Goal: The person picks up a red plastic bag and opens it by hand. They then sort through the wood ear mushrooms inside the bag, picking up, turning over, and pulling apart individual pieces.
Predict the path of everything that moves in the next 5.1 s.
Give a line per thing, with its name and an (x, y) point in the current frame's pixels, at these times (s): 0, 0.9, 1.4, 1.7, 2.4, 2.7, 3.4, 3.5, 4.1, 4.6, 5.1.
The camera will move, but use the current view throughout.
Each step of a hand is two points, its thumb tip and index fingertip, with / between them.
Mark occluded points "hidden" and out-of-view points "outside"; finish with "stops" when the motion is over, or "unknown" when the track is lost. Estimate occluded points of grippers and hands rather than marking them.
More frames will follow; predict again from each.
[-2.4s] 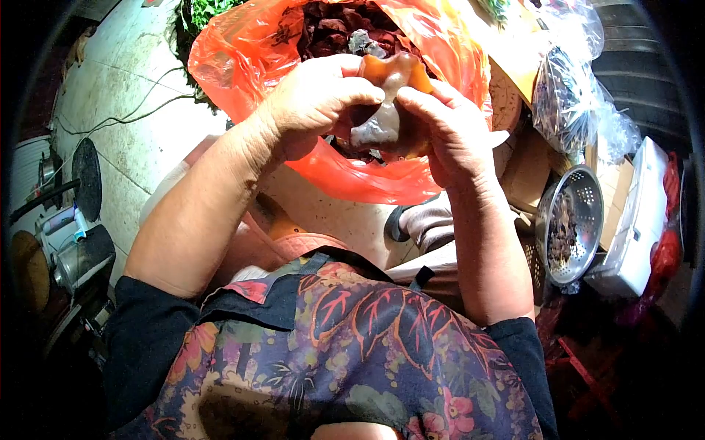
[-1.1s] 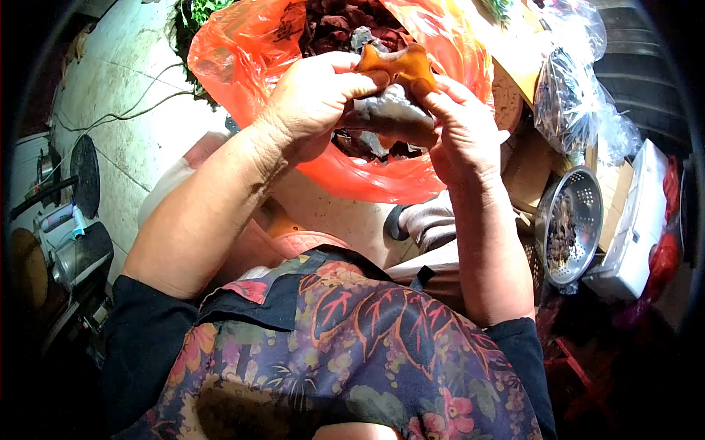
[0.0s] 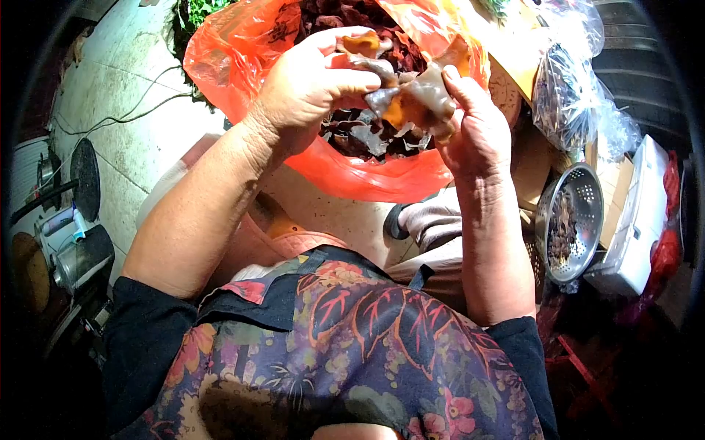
amber and grey wood ear mushroom: (416, 97) (410, 102) (396, 98) (399, 96) (402, 107) (408, 116) (417, 109) (422, 102) (394, 107) hidden hidden
small grey wood ear mushroom: (361, 41) (361, 41) (361, 41) (361, 41) (361, 41) (361, 41) (361, 41) (361, 41) (361, 41) (369, 26) hidden
left hand: (374, 80)/(378, 42) (405, 109)/(404, 107) (398, 85)/(399, 82) (404, 92)/(403, 84) (386, 70)/(395, 48) (396, 111)/(405, 107) (388, 80)/(391, 86) (375, 75)/(376, 80) (337, 56)/(336, 41) (356, 22)/(361, 22) (331, 59)/(346, 53)
right hand: (452, 72)/(436, 66) (440, 83)/(425, 70) (419, 93)/(412, 93) (417, 95)/(410, 95) (418, 97)/(409, 90) (409, 114)/(410, 113) (429, 89)/(421, 85) (441, 83)/(430, 76) (401, 110)/(401, 91) (403, 109)/(406, 88) (413, 95)/(415, 76)

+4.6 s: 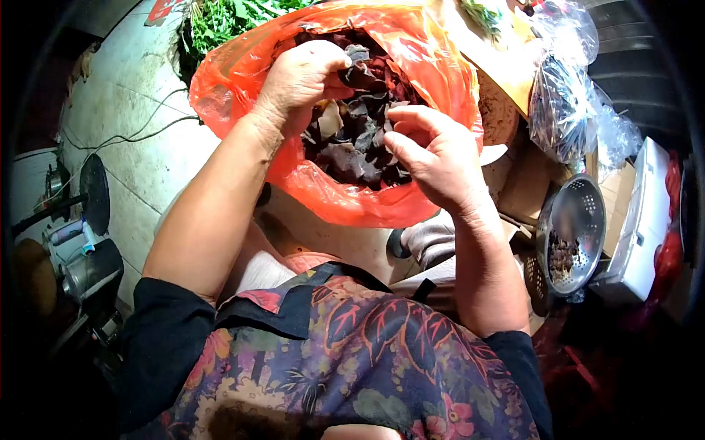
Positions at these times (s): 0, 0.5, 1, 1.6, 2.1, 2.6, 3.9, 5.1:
red plastic bag of wood ear mushrooms: (342, 104) (342, 104) (335, 79) (342, 88) stops
large dark brown wood ear mushroom: hidden hidden hidden hidden hidden (345, 61) (357, 52) (343, 49)
left hand: (344, 59)/(350, 58) (324, 94)/(339, 87) (305, 28)/outside (330, 73)/(336, 42) (352, 72)/(362, 63) (323, 60)/(336, 51) (345, 18)/outside (330, 15)/(335, 6)
right hand: (391, 142)/(395, 120) (401, 127)/(404, 107) (430, 61)/(447, 32) (394, 94)/(417, 62) (390, 94)/(396, 68) (397, 106)/(387, 72) (394, 68)/(398, 40) (400, 112)/(410, 75)

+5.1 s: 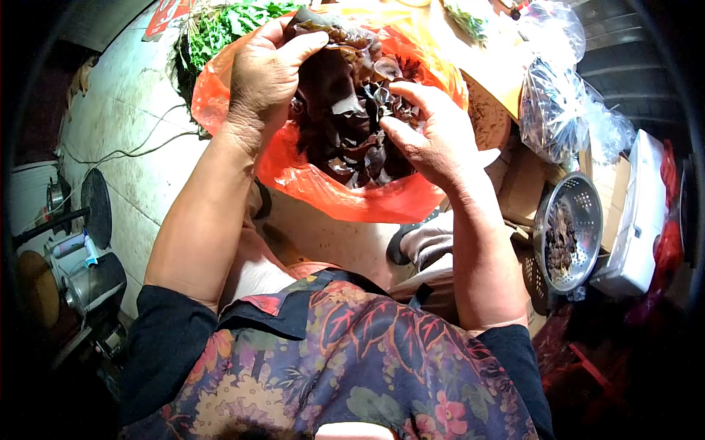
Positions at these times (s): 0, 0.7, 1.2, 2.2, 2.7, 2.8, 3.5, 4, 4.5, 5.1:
large dark brown wood ear mushroom: (335, 68) (378, 79) (356, 95) (332, 134) (338, 133) (339, 130) (341, 155) (336, 175) (362, 151) (364, 172)
left hand: (321, 36)/(326, 27) (324, 46)/(327, 34) (352, 94)/(364, 74) (351, 114)/(365, 91) (350, 111)/(368, 85) (346, 105)/(362, 84) (356, 125)/(367, 108) (362, 165)/(371, 147) (363, 144)/(376, 115) (379, 127)/(391, 115)
right hand: (390, 125)/(398, 89) (409, 89)/(393, 76) (393, 109)/(381, 85) (409, 111)/(405, 105) (415, 115)/(415, 115) (415, 113)/(410, 111) (391, 148)/(404, 124) (389, 138)/(388, 129) (409, 147)/(402, 131) (396, 153)/(390, 145)

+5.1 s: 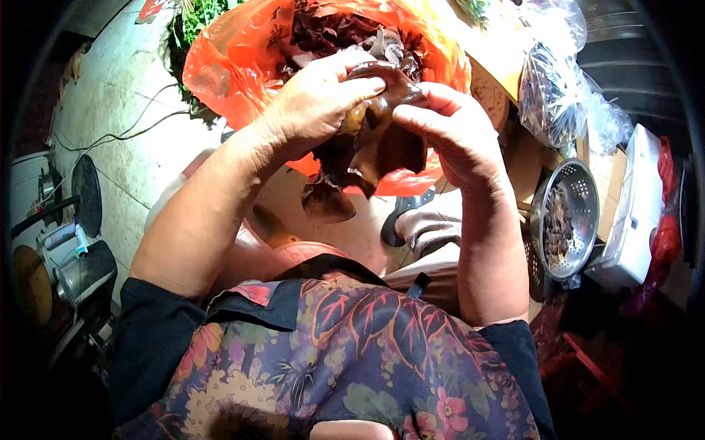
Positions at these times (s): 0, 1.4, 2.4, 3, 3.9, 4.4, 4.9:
large dark brown wood ear mushroom: (366, 134) (364, 149) (342, 133) (374, 127) (377, 133) (382, 141) (377, 132)
left hand: (383, 86)/(395, 77) (380, 128)/(394, 114) (349, 111)/(371, 87) (362, 104)/(382, 79) (391, 118)/(397, 114) (404, 143)/(408, 122) (379, 136)/(392, 121)
right hand: (402, 114)/(394, 108) (401, 114)/(392, 111) (393, 114)/(393, 87) (402, 116)/(395, 112) (409, 106)/(401, 93) (423, 94)/(420, 99) (408, 110)/(412, 120)

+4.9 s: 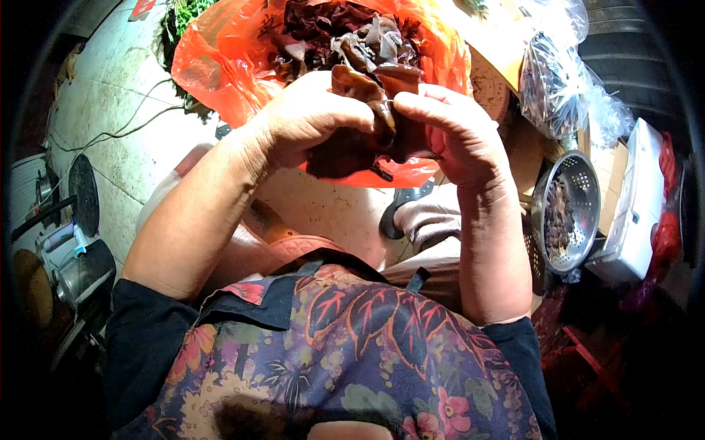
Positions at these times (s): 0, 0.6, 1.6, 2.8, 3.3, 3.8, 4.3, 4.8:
large dark brown wood ear mushroom: (371, 121) (361, 135) (370, 132) (371, 134) (357, 119) (368, 109) (371, 109) (368, 102)
left hand: (373, 125)/(388, 109) (386, 126)/(393, 116) (384, 101)/(390, 94) (389, 109)/(399, 101) (359, 79)/(384, 90) (361, 93)/(375, 80) (371, 95)/(376, 83) (322, 38)/(366, 61)
right hand: (405, 97)/(408, 108) (395, 107)/(396, 107) (422, 85)/(410, 81) (418, 80)/(415, 71) (481, 62)/(472, 56) (419, 90)/(400, 84) (406, 102)/(398, 89) (420, 87)/(406, 77)

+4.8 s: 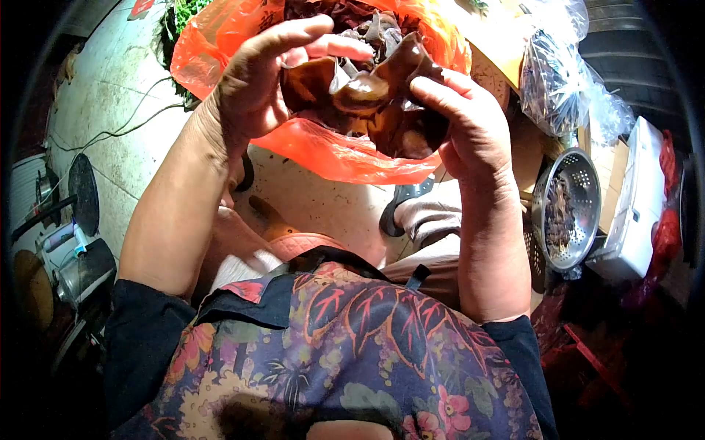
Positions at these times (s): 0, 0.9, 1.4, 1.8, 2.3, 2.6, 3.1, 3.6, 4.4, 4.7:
large dark brown wood ear mushroom: (368, 97) (370, 134) (364, 140) (371, 131) (377, 125) (376, 114) (378, 120) (363, 110) (363, 114) (369, 113)
left hand: (321, 33)/(366, 56) (375, 113)/(375, 110) (376, 106)/(377, 110) (384, 114)/(386, 104) (387, 93)/(393, 87) (382, 91)/(382, 86) (387, 132)/(387, 124) (368, 100)/(368, 100) (370, 119)/(375, 89) (378, 104)/(380, 86)
right hand: (421, 82)/(407, 72) (393, 111)/(397, 111) (389, 110)/(382, 96) (406, 98)/(400, 86) (425, 79)/(415, 69) (437, 67)/(416, 67) (407, 107)/(404, 104) (453, 75)/(443, 67) (393, 101)/(393, 86) (389, 100)/(391, 106)

